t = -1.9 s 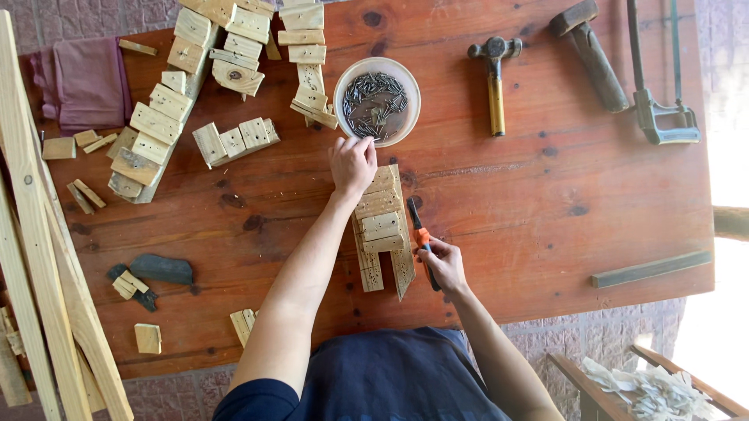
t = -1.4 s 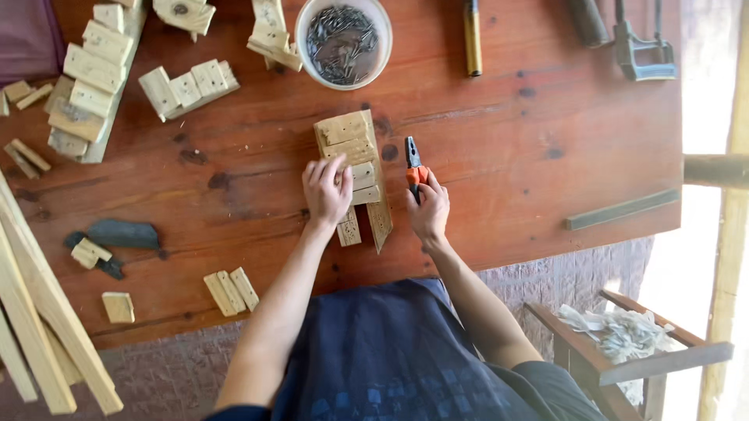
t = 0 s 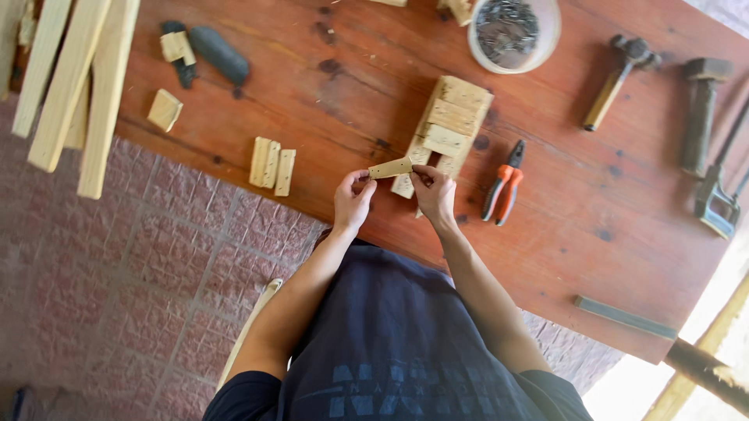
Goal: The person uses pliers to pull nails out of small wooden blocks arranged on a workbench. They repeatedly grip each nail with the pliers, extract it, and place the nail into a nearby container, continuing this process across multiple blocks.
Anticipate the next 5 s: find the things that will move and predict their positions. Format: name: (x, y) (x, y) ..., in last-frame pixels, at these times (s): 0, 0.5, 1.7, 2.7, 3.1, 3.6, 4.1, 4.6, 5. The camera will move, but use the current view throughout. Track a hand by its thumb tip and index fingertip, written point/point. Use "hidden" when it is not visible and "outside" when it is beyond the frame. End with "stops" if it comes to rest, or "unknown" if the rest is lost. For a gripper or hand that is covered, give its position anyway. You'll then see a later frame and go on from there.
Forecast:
orange-handled pliers: (507, 178) (507, 178) (507, 178) (510, 172) (484, 181) (471, 168) (466, 167) (469, 170) (473, 180)
narrow pale wooden block: (390, 168) (265, 175) (268, 163) stops
left hand: (377, 183)/(370, 173) (260, 201)/(259, 196) (337, 180)/(340, 181) (473, 186)/(467, 153) (444, 119)/(443, 103) (454, 114)/(456, 98) (454, 112)/(457, 94) (452, 112)/(456, 96) (471, 153)/(474, 136)
right hand: (412, 175)/(413, 167) (278, 171)/(269, 159) (412, 201)/(413, 195) (496, 183)/(506, 191) (480, 196)/(473, 190) (461, 189)/(471, 186) (460, 187)/(472, 188) (464, 189)/(474, 190) (471, 194)/(467, 197)

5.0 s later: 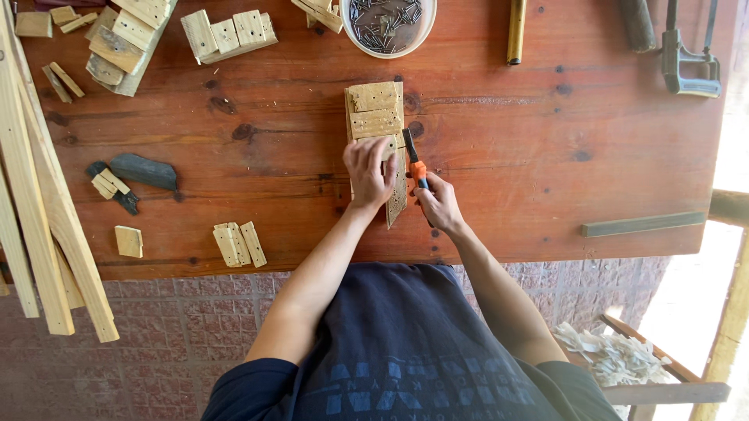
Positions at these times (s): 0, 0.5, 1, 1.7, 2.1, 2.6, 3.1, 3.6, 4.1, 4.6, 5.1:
orange-handled pliers: (418, 170) (410, 179) (402, 183) (403, 160) (403, 154) (390, 157) (377, 161) (375, 163) (375, 162) (379, 157) (374, 163)
left hand: (396, 154)/(390, 137) (392, 158)/(391, 156) (365, 154)/(364, 161) (369, 73)/(371, 73) (373, 29)/(372, 31) (329, 132)/(333, 128) (359, 160)/(346, 148) stops
right hand: (418, 188)/(417, 191) (409, 199)/(404, 196) (404, 203)/(400, 205) (400, 186)/(397, 187) (400, 182)/(398, 181) (391, 184)/(400, 180) (383, 184)/(392, 183) (381, 189)/(390, 179) (384, 185)/(391, 176) (384, 180)/(396, 173) (381, 191)/(391, 179)

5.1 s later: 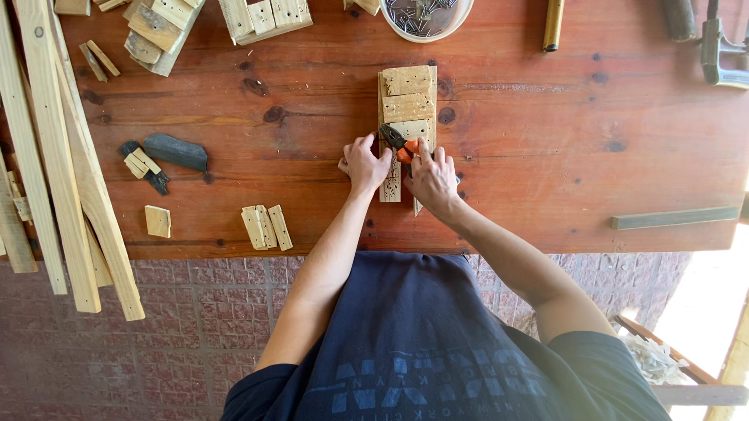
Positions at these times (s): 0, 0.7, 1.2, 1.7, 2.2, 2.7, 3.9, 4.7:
orange-handled pliers: (406, 150) (407, 148) (407, 145) (408, 147) (420, 145) (433, 139) (458, 134) (477, 135)
left hand: (387, 151)/(375, 135) (388, 152)/(379, 135) (389, 151)/(378, 138) (388, 153)/(378, 137) (390, 141)/(380, 124) (414, 104)/(414, 109) (415, 96)/(414, 96) (397, 157)/(388, 140)
right hand: (410, 179)/(421, 167) (409, 174)/(422, 163) (417, 171)/(424, 165) (411, 174)/(424, 163) (427, 160)/(423, 162) (435, 154)/(430, 150) (456, 140)/(451, 141) (470, 147)/(485, 144)

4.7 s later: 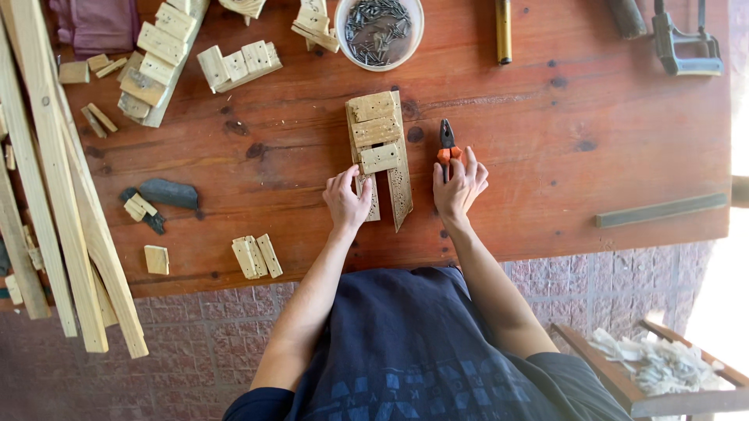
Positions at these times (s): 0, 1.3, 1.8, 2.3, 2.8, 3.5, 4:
orange-handled pliers: (448, 153) (451, 163) (451, 163) (451, 163) (451, 163) (449, 158) (415, 160)
wide pale wooden block: (379, 158) (265, 267) stops
left hand: (368, 182)/(358, 167) (263, 289)/(264, 285) (263, 292)/(265, 290) (296, 245)/(298, 241) (368, 218)/(365, 214) (398, 192)/(396, 188) (367, 115)/(355, 97)
right hand: (438, 165)/(451, 161) (278, 257)/(268, 249) (268, 258)/(267, 246) (319, 235)/(320, 227) (404, 208)/(408, 198) (438, 182)/(455, 179) (414, 187)/(422, 178)

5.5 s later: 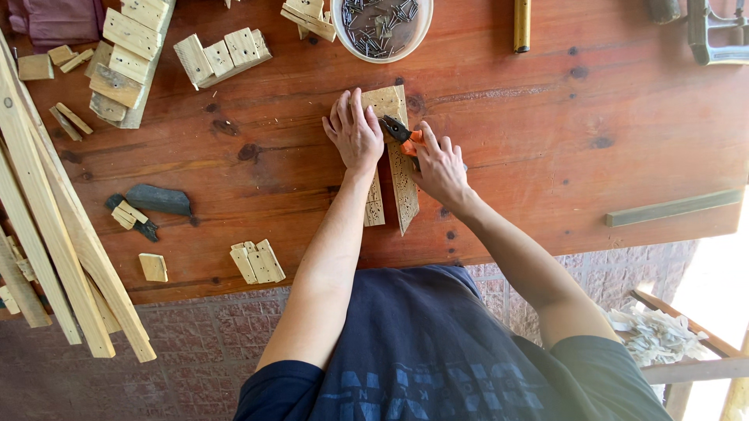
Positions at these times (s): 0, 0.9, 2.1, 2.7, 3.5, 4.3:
orange-handled pliers: (410, 141) (409, 143) (415, 165) (421, 171) (388, 158) (380, 150)
left hand: (369, 109)/(358, 89) (369, 109)/(359, 90) (389, 139)/(389, 135) (373, 60)/(374, 56) (354, 152)/(342, 135) (361, 149)/(349, 128)
right hand: (419, 173)/(417, 147) (417, 175)/(419, 152) (415, 193)/(415, 189) (418, 177)/(420, 189) (389, 182)/(400, 176) (383, 174)/(393, 167)

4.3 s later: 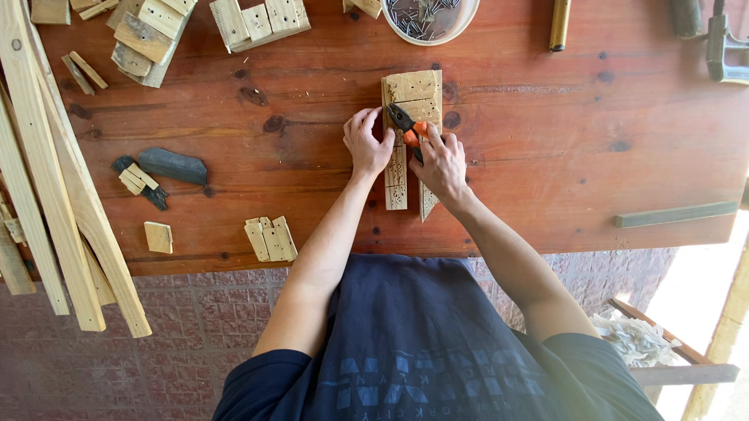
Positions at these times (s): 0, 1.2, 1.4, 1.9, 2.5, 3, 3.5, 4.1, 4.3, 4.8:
orange-handled pliers: (413, 133) (426, 134) (426, 144) (453, 140) (458, 150) (478, 135) (478, 141) stops
tan wooden block: (417, 112) (417, 112) (417, 112) (417, 112) (417, 112) (417, 112) (408, 115) (342, 200) (315, 239) (301, 242)
left hand: (392, 131)/(382, 109) (390, 133)/(389, 117) (408, 130)/(408, 119) (420, 77)/(423, 72) (421, 53)/(426, 41) (390, 137)/(389, 123) (396, 135)/(378, 118) (340, 232)/(331, 223) (319, 270)/(313, 264) (309, 279)/(306, 266)
right hand: (415, 158)/(426, 151) (429, 153)/(426, 152) (429, 163)/(427, 163) (455, 148)/(454, 157) (460, 161)/(459, 161) (467, 148)/(481, 144) (427, 146)/(435, 117) (356, 202)/(354, 191) (324, 234)/(318, 227) (302, 231)/(296, 224)

